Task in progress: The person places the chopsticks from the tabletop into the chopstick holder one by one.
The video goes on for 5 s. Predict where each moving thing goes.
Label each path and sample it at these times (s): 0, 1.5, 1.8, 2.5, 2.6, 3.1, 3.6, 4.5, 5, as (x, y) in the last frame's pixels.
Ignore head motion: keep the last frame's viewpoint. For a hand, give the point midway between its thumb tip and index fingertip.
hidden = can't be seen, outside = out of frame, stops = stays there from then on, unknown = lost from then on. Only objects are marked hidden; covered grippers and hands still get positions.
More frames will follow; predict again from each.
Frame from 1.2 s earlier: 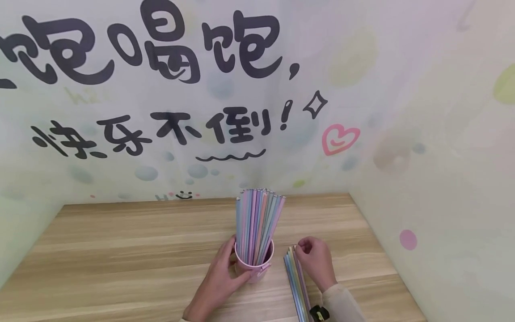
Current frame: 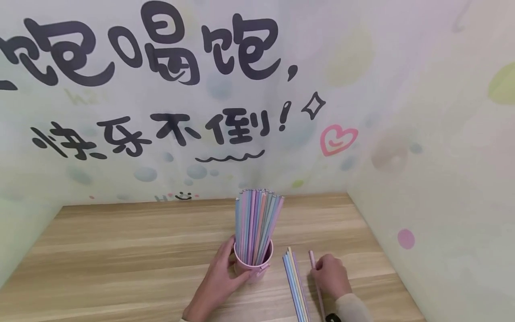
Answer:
pink chopstick: (319, 290) (289, 212) (278, 221) (273, 230) stops
purple chopstick: (302, 289) (302, 289) (302, 289) (302, 289) (302, 289) (302, 289) (303, 290) (313, 291) (321, 276)
right hand: (313, 271) (302, 188) (288, 200) (288, 230) (290, 236) (297, 260) (298, 268) (307, 273) (319, 248)

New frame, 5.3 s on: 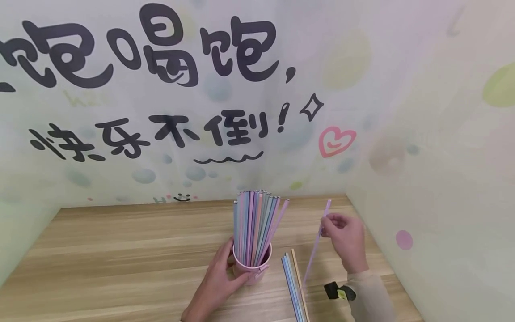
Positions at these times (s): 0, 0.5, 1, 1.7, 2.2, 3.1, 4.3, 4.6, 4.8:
purple chopstick: (316, 243) (303, 212) (279, 223) (271, 231) stops
yellow chopstick: (301, 287) (301, 287) (301, 287) (301, 287) (301, 287) (304, 288) (300, 251) (293, 224) (290, 216)
right hand: (321, 219) (314, 190) (289, 201) (280, 224) (292, 247) (299, 267) (308, 214) (306, 193) (304, 188)

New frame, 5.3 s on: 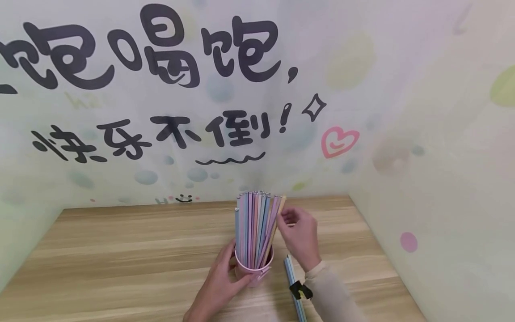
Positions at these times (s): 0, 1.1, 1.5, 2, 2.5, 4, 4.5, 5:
pale green chopstick: (298, 291) (298, 291) (298, 291) (300, 292) (303, 293) (288, 217) (271, 234) hidden
right hand: (278, 214) (295, 266) (295, 270) (295, 271) (297, 275) (303, 185) (275, 212) (280, 225)

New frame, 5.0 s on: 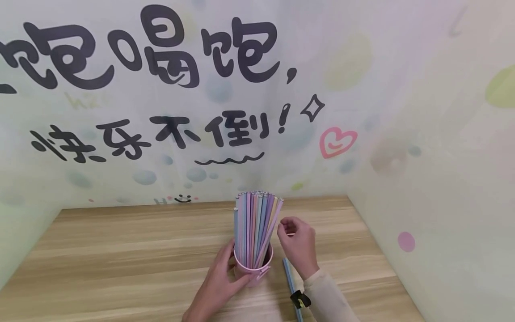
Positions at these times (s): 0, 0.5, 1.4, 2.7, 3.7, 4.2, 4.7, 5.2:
light blue chopstick: (295, 292) (295, 292) (297, 293) (306, 279) (283, 216) (271, 234) stops
right hand: (279, 224) (287, 249) (292, 271) (306, 243) (299, 186) (278, 216) (286, 232) (287, 264)

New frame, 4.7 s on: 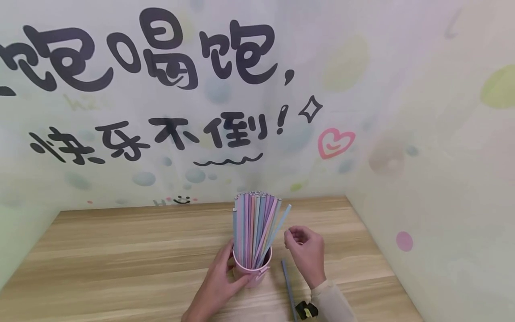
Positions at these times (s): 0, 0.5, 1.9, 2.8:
blue chopstick: (290, 293) (290, 293) (307, 277) (284, 214)
right hand: (284, 232) (286, 264) (308, 244) (298, 179)

